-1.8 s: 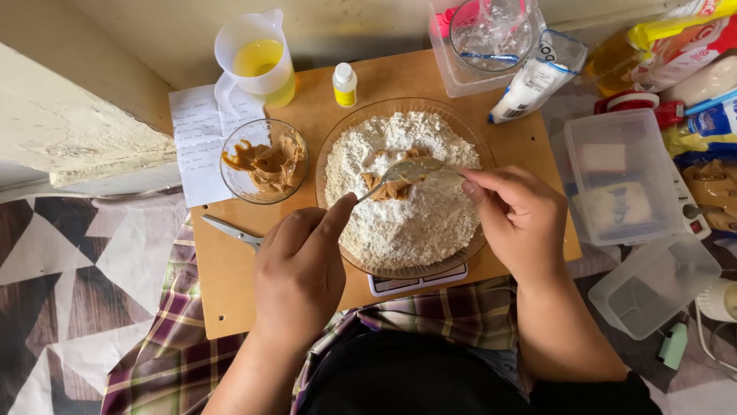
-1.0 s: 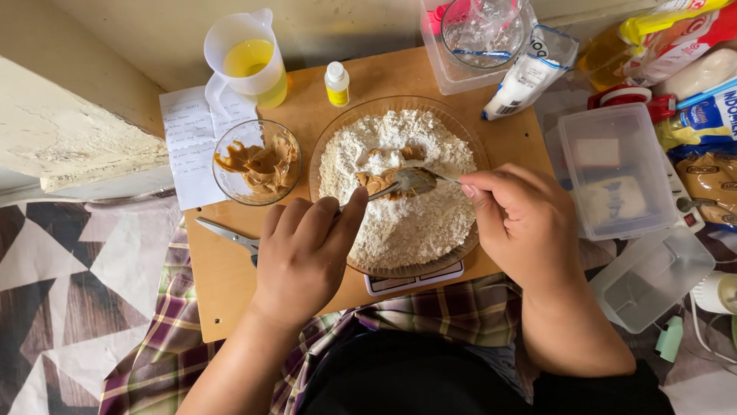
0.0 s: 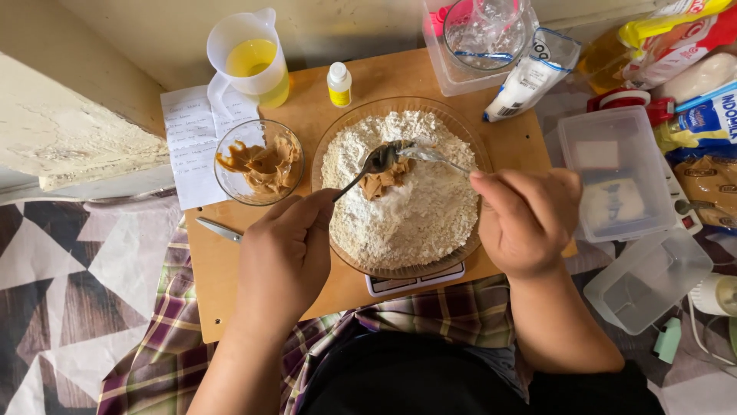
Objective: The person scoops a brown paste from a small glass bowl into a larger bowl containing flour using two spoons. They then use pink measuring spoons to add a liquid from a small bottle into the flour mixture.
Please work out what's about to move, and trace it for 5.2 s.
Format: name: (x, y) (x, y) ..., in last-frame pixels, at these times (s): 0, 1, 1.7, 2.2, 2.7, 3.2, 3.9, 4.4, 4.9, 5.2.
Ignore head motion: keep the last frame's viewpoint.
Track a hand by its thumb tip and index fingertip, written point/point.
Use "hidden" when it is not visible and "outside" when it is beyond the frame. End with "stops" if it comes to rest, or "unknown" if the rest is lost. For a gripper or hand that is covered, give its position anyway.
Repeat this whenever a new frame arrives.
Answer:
large metal spoon: (354, 182) (227, 212) (236, 196) (239, 196) (240, 196) (243, 198) (213, 192) (369, 186) (382, 186) (380, 186)
smaller shiny metal spoon: (451, 164) (232, 142) (267, 140) (267, 151) (265, 151) (271, 151) (366, 115) (449, 163) (449, 169) (446, 170)
left hand: (322, 208)/(337, 195) (203, 261)/(213, 230) (205, 244)/(222, 208) (212, 229)/(225, 205) (216, 230)/(226, 207) (220, 233)/(230, 208) (184, 229)/(198, 207) (306, 204)/(345, 186) (318, 211)/(361, 187) (319, 208)/(358, 187)
right hand: (490, 173)/(468, 175) (247, 131)/(258, 140) (279, 122)/(273, 140) (272, 133)/(266, 147) (274, 138)/(266, 150) (281, 139)/(271, 143) (395, 108)/(384, 102) (474, 160)/(463, 166) (484, 164)/(466, 173) (489, 169)/(463, 175)

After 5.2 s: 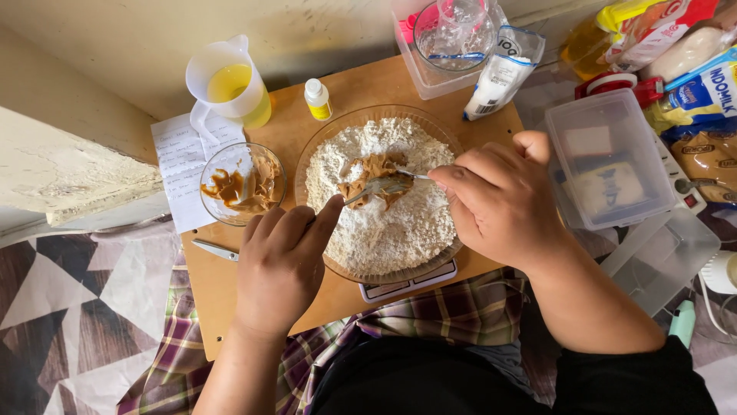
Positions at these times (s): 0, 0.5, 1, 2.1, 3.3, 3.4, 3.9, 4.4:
large metal spoon: (358, 196) (337, 192) (332, 192) (338, 194) (338, 196) (339, 198) (327, 199) (349, 217)
smaller shiny metal spoon: (419, 175) (432, 169) (413, 165) (428, 170) (420, 176) (421, 175) (431, 159) (413, 206)
left hand: (300, 223)/(336, 199) (289, 224)/(319, 198) (301, 220)/(316, 206) (277, 217)/(311, 200) (281, 219)/(307, 200) (289, 221)/(311, 203) (300, 228)/(306, 218) (329, 251)/(327, 267)
right hand: (460, 170)/(436, 179) (481, 166)/(455, 178) (465, 164)/(433, 169) (448, 171)/(435, 171) (452, 170)/(437, 185) (454, 172)/(438, 184) (458, 165)/(451, 166) (446, 216)/(445, 212)

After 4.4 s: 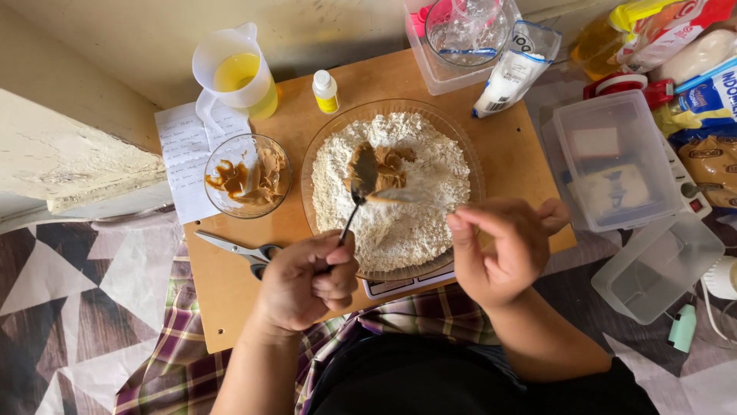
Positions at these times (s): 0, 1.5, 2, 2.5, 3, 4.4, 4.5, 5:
large metal spoon: (354, 211) (359, 226) (368, 238) (339, 206) (354, 212) (361, 207) (362, 210) (340, 212)
smaller shiny metal spoon: (421, 202) (416, 221) (417, 217) (426, 216) (418, 202) (422, 213) (426, 207) (425, 202)
left hand: (333, 245)/(330, 261) (345, 266)/(336, 285) (354, 278)/(345, 293) (330, 245)/(342, 251) (350, 256)/(360, 261) (354, 243)/(367, 253) (355, 245)/(369, 255) (334, 250)/(347, 258)
right hand: (455, 212)/(454, 208) (431, 246)/(429, 246) (431, 235)/(428, 237) (443, 238)/(438, 238) (444, 219)/(428, 219) (446, 231)/(439, 242) (455, 225)/(442, 237) (451, 214)/(450, 231)

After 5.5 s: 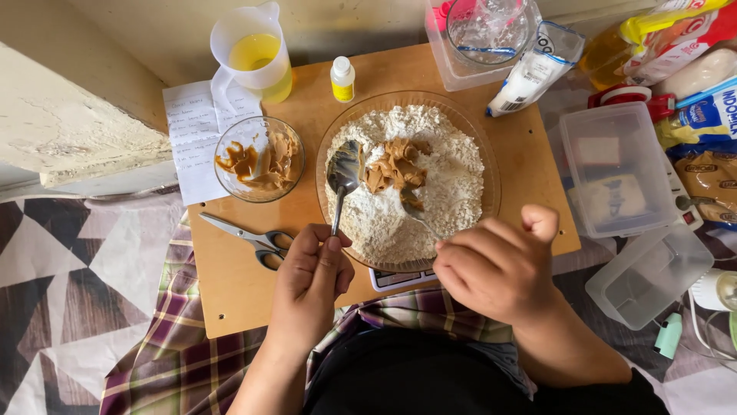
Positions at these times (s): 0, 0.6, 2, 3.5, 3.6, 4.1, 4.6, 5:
large metal spoon: (340, 203) (239, 216) (247, 200) (251, 190) (252, 188) (255, 184) stops
smaller shiny metal spoon: (427, 226) (433, 170) (298, 143) (264, 126) (270, 131) (289, 134) (287, 140) (286, 141)
left hand: (332, 242)/(346, 250) (238, 256)/(251, 250) (213, 239)/(240, 205) (218, 229)/(229, 232) (220, 228)/(233, 226) (231, 218)/(240, 218) (236, 222)/(246, 219) (234, 230)/(247, 223)
right hand: (448, 232)/(454, 265) (465, 186)/(477, 192) (317, 132)/(302, 142) (287, 117)/(290, 129) (300, 118)/(300, 131) (304, 120)/(296, 134) (304, 116)/(288, 142) (303, 122)/(289, 141)

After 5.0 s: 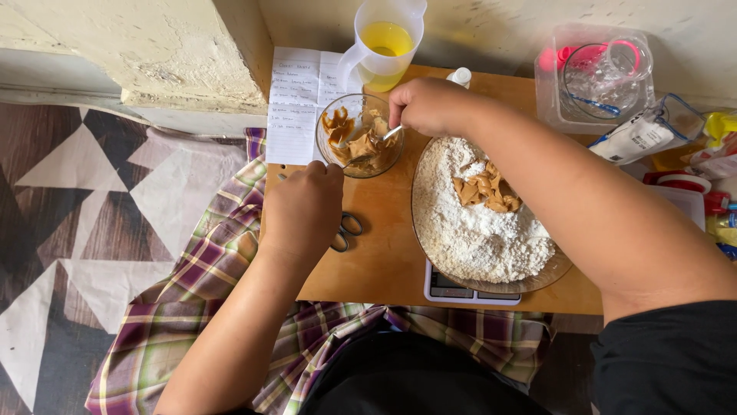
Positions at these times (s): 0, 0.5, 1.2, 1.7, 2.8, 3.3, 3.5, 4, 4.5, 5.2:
large metal spoon: (348, 164) (332, 155) (486, 187) (516, 193) (476, 181) (482, 181) (484, 176) (518, 201) (490, 196) (485, 184)
smaller shiny metal spoon: (393, 131) (413, 117) (564, 189) (582, 198) (616, 195) (577, 195) (587, 203) (598, 208) (615, 208) (571, 215)
left hand: (309, 200)/(325, 196) (292, 203)/(303, 194) (430, 192)/(472, 177) (463, 191)/(500, 184) (432, 194)/(452, 184) (451, 194)/(458, 190) (452, 190)/(465, 183) (457, 202)/(496, 199) (435, 204)/(470, 195) (456, 205)/(462, 193)
right hand: (417, 118)/(394, 132) (437, 109)/(427, 114) (582, 205)/(583, 202) (609, 214)/(599, 217) (663, 224)/(640, 217) (619, 209)/(591, 202) (620, 213)/(600, 212) (627, 215)/(611, 219) (654, 222)/(632, 223) (612, 235)/(583, 229)

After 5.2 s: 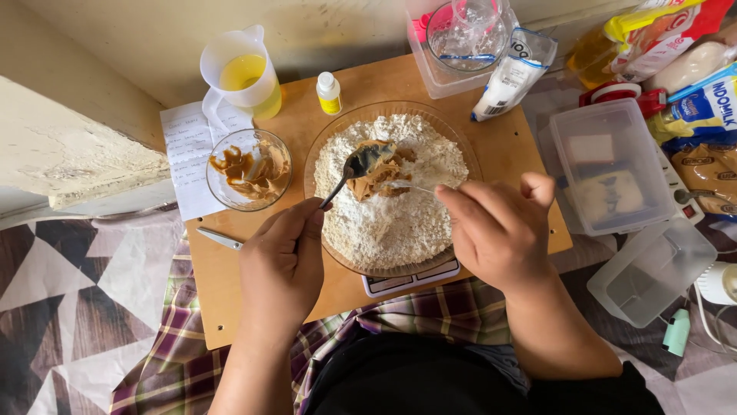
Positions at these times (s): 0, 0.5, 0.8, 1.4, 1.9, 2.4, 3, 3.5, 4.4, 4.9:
large metal spoon: (339, 187) (347, 200) (353, 200) (358, 208) (363, 212) (360, 213) (340, 211) (381, 210) (348, 190) (345, 188)
smaller shiny metal spoon: (424, 189) (455, 184) (418, 209) (414, 213) (426, 196) (437, 179) (449, 167) (440, 176) (456, 171) (434, 183)
left hand: (315, 217)/(322, 203) (324, 231)/(327, 209) (326, 232)/(331, 213) (330, 239)/(337, 222) (334, 242)/(342, 223) (330, 244)/(336, 228) (315, 247)/(316, 228) (327, 231)/(353, 213) (320, 216)/(328, 204) (316, 212)/(328, 207)
right hand: (464, 195)/(441, 197) (472, 190)/(473, 182) (452, 209)/(437, 206) (441, 214)/(429, 210) (440, 219)/(436, 215) (457, 189)/(454, 184) (459, 177)/(464, 182) (461, 179)/(461, 194) (485, 180)/(482, 191) (458, 192)/(448, 195)

